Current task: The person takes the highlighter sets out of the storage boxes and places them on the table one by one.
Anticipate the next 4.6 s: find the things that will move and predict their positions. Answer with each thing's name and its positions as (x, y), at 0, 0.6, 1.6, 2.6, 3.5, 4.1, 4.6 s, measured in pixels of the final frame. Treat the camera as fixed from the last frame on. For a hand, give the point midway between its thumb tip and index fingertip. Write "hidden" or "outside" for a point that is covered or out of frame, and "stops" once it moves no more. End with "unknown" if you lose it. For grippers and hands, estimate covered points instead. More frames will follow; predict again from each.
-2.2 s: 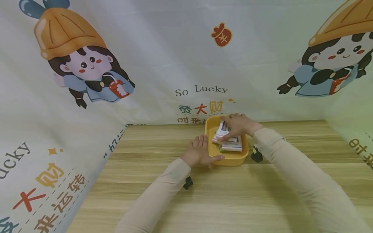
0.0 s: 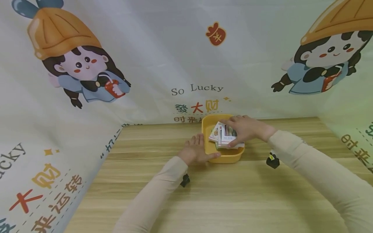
white highlighter set with window: (231, 135) (234, 138) (238, 147) (245, 157) (247, 168) (248, 171) (248, 175)
right hand: (217, 132) (218, 136) (222, 144) (227, 154) (229, 164) (230, 168) (230, 172)

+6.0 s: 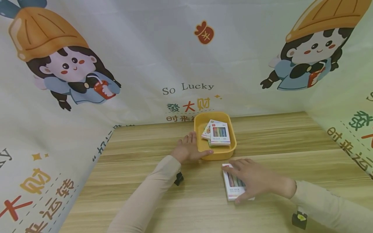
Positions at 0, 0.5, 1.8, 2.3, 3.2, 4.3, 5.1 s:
right hand: (221, 179) (220, 182) (219, 185) (219, 185) (218, 181) (213, 165) (211, 153)

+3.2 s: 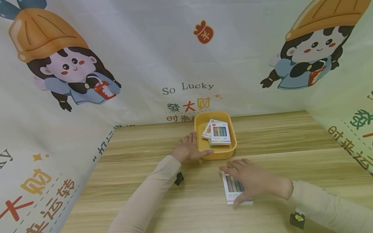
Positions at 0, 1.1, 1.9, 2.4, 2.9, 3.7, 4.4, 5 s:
right hand: (219, 180) (213, 164) (211, 152) (212, 145) (211, 140) (211, 136) (209, 133) (209, 132)

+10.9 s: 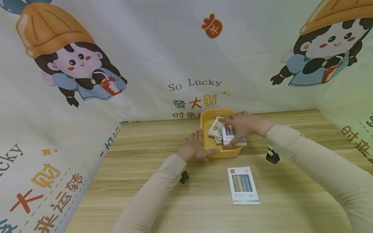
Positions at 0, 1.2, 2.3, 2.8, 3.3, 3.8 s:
white highlighter set with window: hidden (240, 139) (251, 144) (257, 149) (260, 155) (263, 157)

